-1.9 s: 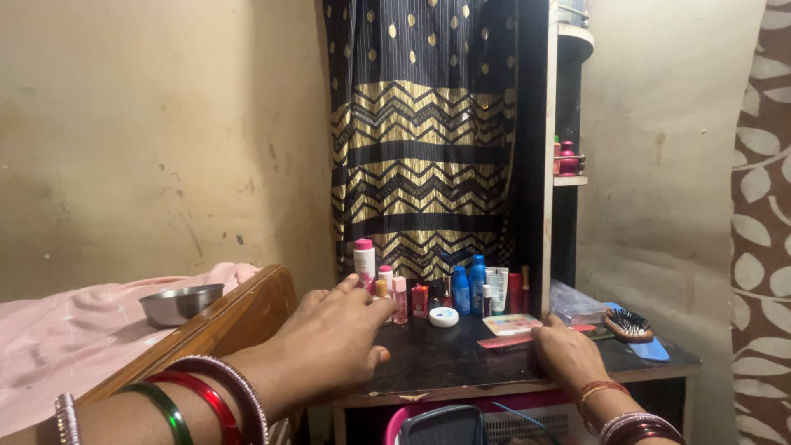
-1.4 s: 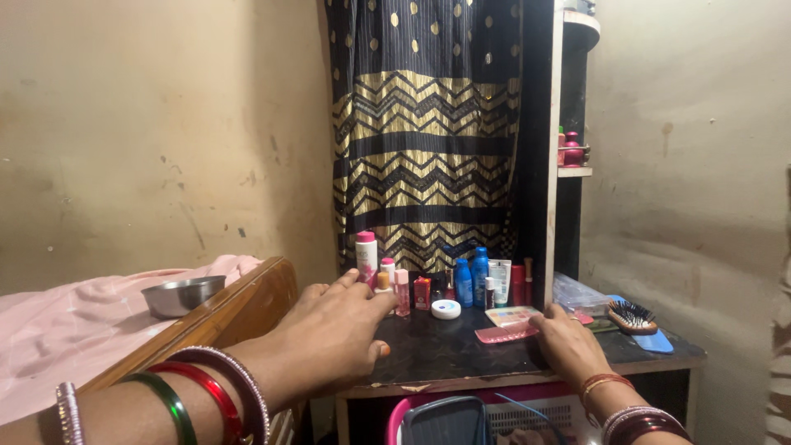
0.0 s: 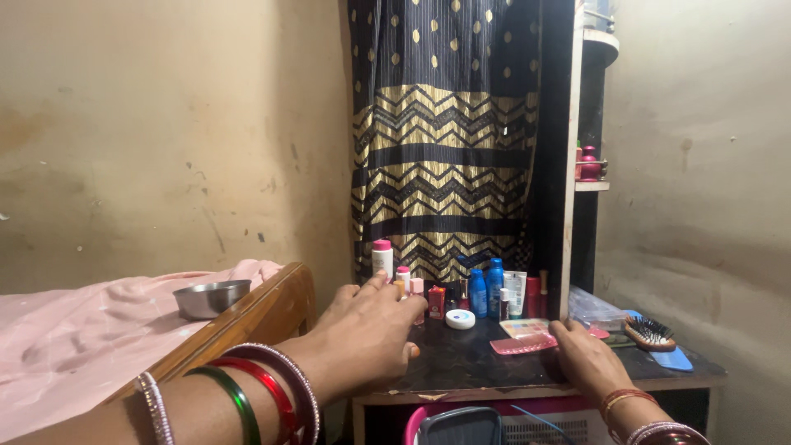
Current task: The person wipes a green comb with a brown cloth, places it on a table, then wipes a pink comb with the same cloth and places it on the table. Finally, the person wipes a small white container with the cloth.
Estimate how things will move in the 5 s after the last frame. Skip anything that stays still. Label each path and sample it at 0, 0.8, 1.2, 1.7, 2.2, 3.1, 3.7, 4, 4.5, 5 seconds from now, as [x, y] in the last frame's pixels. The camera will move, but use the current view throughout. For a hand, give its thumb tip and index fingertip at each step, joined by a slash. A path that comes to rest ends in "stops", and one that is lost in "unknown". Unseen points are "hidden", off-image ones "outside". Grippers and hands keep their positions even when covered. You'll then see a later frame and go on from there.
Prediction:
small white container: hidden hidden hidden hidden hidden outside outside outside outside [548, 421]
left hand: [414, 354]/[413, 312] [432, 363]/[430, 315] [495, 409]/[491, 351] outside/[526, 387] outside/[485, 424] outside outside outside outside outside
right hand: [564, 346]/[556, 333] [578, 374]/[566, 351] [583, 404]/[571, 391] [603, 432]/[584, 400] outside outside outside outside outside/[590, 443] [538, 427]/[541, 418]

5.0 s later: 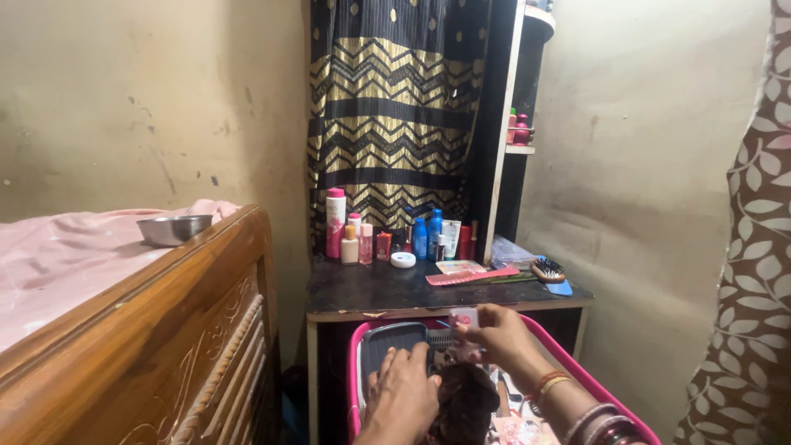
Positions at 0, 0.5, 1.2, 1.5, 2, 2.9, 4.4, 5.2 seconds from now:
brown cloth: [467, 399] [467, 399] [467, 399] [454, 420] [462, 417] [446, 408] [465, 408] [457, 408]
small white container: [463, 324] [424, 336] [395, 329] [387, 331] [380, 328] [379, 326] [396, 323] [403, 327]
left hand: [437, 379]/[421, 350] [420, 346]/[407, 340] [408, 335]/[387, 333] [400, 337]/[386, 339] [392, 332]/[376, 314] [389, 314]/[377, 310] [376, 312]/[402, 312] [386, 309]/[409, 315]
right hand: [456, 327]/[459, 323] [423, 348]/[420, 334] [433, 360]/[434, 342] [446, 396]/[450, 366] [449, 363]/[450, 350] [459, 385]/[460, 369] [422, 364]/[408, 333] [424, 357]/[415, 326]

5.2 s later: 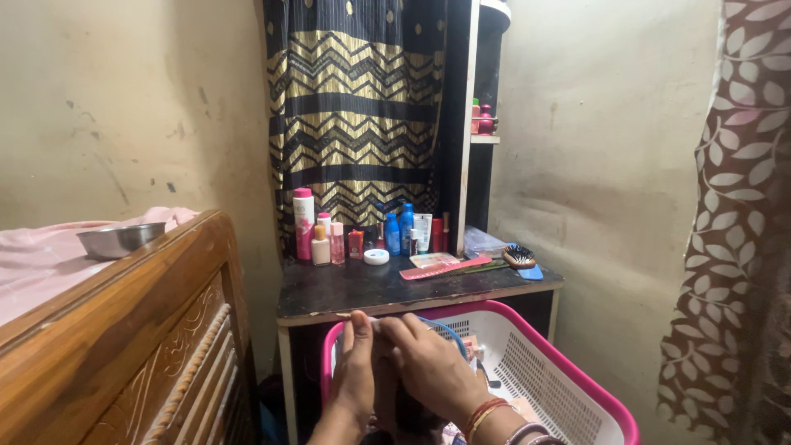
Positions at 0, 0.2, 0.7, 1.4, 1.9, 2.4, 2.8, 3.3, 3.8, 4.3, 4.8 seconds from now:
brown cloth: [398, 405] [395, 411] [401, 391] [403, 386] [397, 408] [399, 391] [395, 407] [394, 402] [403, 390] [392, 403] [396, 404]
left hand: [353, 310]/[379, 313] [345, 313]/[376, 311] [365, 314]/[377, 314] [372, 315]/[386, 316] [351, 314]/[359, 315] [366, 312]/[364, 316] [353, 313]/[369, 310] [352, 308]/[374, 307] [359, 311]/[370, 303] [345, 315]/[377, 314] [356, 312]/[371, 310]
right hand: [395, 354]/[384, 324] [390, 365]/[376, 335] [405, 344]/[399, 317] [411, 337]/[407, 309] [392, 363]/[380, 336] [402, 346]/[396, 320] [391, 361]/[381, 335] [395, 355]/[385, 329] [406, 339]/[403, 317] [393, 361]/[381, 340] [398, 352]/[388, 330]

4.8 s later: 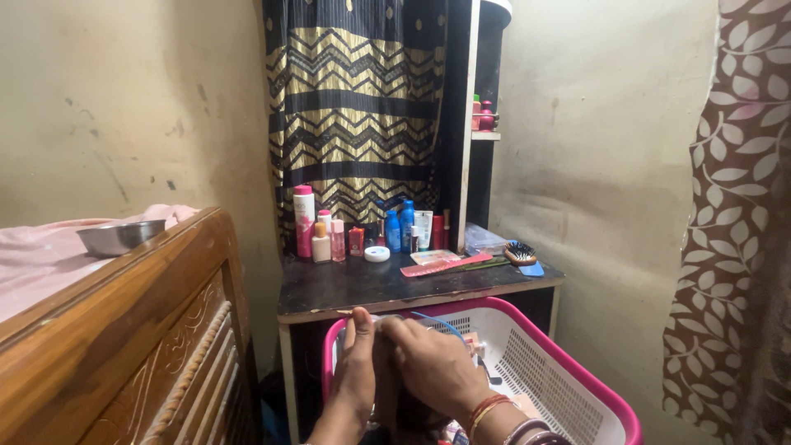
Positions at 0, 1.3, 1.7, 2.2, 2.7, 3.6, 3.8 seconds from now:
brown cloth: [395, 400] [402, 390] [391, 395] [387, 392] [402, 382] [396, 400] [393, 398]
left hand: [355, 309]/[370, 306] [358, 309]/[366, 303] [345, 308]/[381, 310] [343, 307]/[378, 313] [378, 322]/[382, 311] [355, 309]/[368, 305] [350, 310]/[387, 316]
right hand: [397, 349]/[387, 326] [407, 337]/[401, 315] [390, 355]/[379, 334] [391, 351]/[381, 330] [405, 330]/[403, 307] [393, 354]/[386, 327] [391, 360]/[381, 333]

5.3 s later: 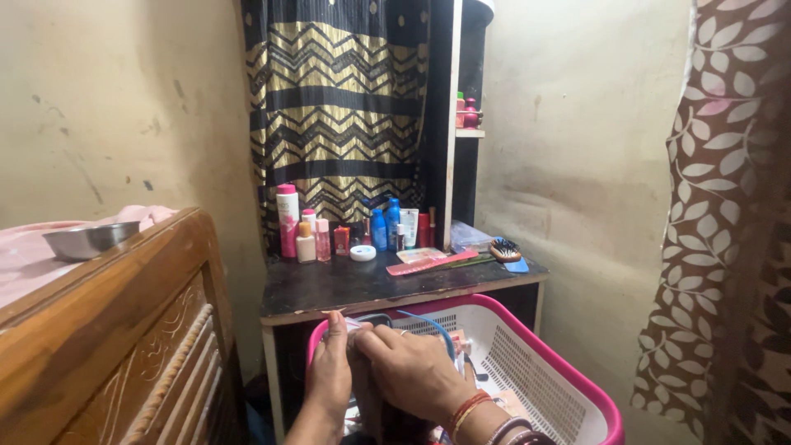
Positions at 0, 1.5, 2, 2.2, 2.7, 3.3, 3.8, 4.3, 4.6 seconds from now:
brown cloth: [372, 396] [363, 383] [380, 358] [381, 350] [368, 363] [356, 377] [354, 380] [356, 373] [348, 380]
small white container: [353, 326] [355, 333] [358, 346] [361, 337] [353, 339] [343, 333] [348, 336] [348, 337] [345, 343]
left hand: [329, 313]/[373, 327] [328, 319]/[369, 328] [334, 320]/[360, 334] [358, 319]/[361, 326] [355, 335]/[366, 323] [334, 332]/[342, 314] [331, 332]/[353, 322] [324, 319]/[362, 322] [311, 321]/[350, 323]
right hand: [375, 360]/[362, 343] [372, 369]/[357, 349] [392, 344]/[384, 310] [397, 336]/[393, 306] [380, 349]/[366, 319] [366, 364]/[351, 341] [361, 372]/[346, 353] [366, 360]/[352, 337] [358, 380]/[336, 357]

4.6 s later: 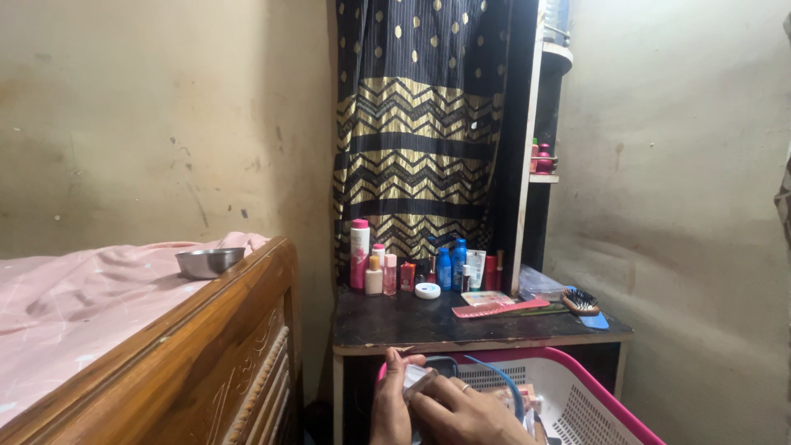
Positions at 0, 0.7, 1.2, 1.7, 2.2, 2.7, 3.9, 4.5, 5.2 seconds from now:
brown cloth: [420, 418] [426, 426] [443, 434] [429, 438] outside outside outside outside outside
left hand: [385, 352]/[420, 358] [363, 354]/[411, 353] [364, 349]/[418, 354] [363, 351]/[418, 356] [367, 343]/[426, 351] [367, 351]/[423, 355] [371, 346]/[420, 351] [381, 345]/[424, 352] [368, 346]/[417, 350]
right hand: [430, 419]/[410, 392] [428, 419]/[413, 398] [444, 394]/[430, 364] [425, 418]/[412, 399] [439, 403]/[423, 380] [446, 392]/[433, 365] [446, 393]/[432, 364] [431, 413]/[417, 390] [430, 414]/[415, 394]

